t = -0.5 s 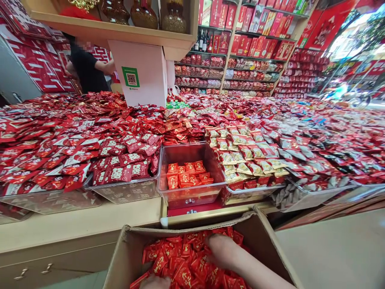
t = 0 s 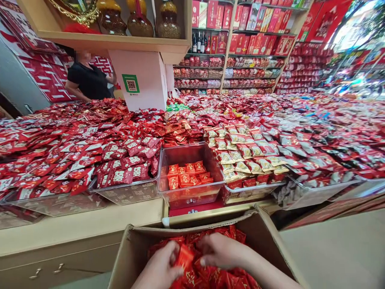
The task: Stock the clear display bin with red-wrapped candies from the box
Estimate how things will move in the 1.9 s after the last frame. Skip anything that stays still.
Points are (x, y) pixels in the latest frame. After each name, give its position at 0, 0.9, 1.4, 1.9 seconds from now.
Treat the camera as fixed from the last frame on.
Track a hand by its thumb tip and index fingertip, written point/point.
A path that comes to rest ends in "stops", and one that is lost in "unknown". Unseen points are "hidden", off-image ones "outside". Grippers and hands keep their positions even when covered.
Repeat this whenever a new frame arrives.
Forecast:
red-wrapped candy with gold lettering: (185, 258) (188, 235) hidden hidden
left hand: (182, 269)/(183, 260) (175, 233)/(184, 232) unknown
right hand: (202, 266)/(200, 256) (197, 241)/(192, 238) (215, 275)/(218, 271) (213, 275)/(211, 262)

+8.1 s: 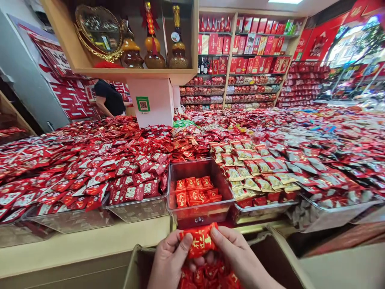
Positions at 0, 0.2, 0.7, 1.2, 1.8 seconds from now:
red-wrapped candy with gold lettering: (199, 241) (200, 239) (198, 252) (186, 247) hidden
right hand: (213, 230)/(204, 251) (212, 229)/(204, 248) (208, 250)/(209, 253) (200, 265)/(192, 261) (192, 186)/(191, 187)

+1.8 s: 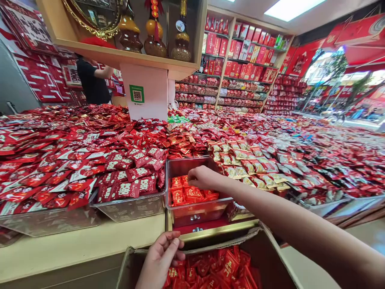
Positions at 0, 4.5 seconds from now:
left hand: (180, 237)/(180, 235) (190, 237)/(195, 244)
right hand: (190, 183)/(189, 184) (211, 237)/(197, 247)

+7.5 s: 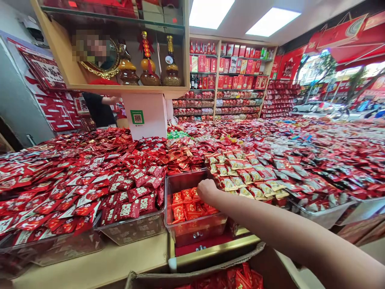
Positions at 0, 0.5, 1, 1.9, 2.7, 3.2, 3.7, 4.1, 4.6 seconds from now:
red-wrapped candy with gold lettering: hidden hidden (217, 270) (214, 267) (197, 271) (180, 214) (174, 193) (176, 194) (176, 195)

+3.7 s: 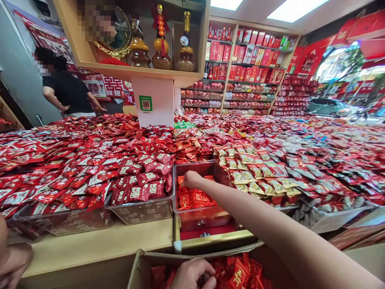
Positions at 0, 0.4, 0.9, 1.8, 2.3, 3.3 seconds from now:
left hand: (211, 282)/(216, 279) (210, 283)/(217, 281) (211, 288)/(218, 283) outside outside outside
right hand: (184, 187)/(185, 183) (190, 183)/(188, 182) (195, 204)/(190, 208) (200, 207)/(197, 209) (198, 210)/(193, 214) (186, 190)/(184, 185)

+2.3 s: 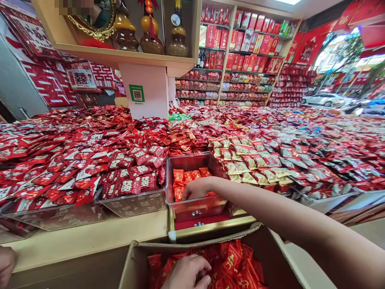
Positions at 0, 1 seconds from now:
right hand: (191, 202)/(186, 206) (180, 183)/(178, 178)

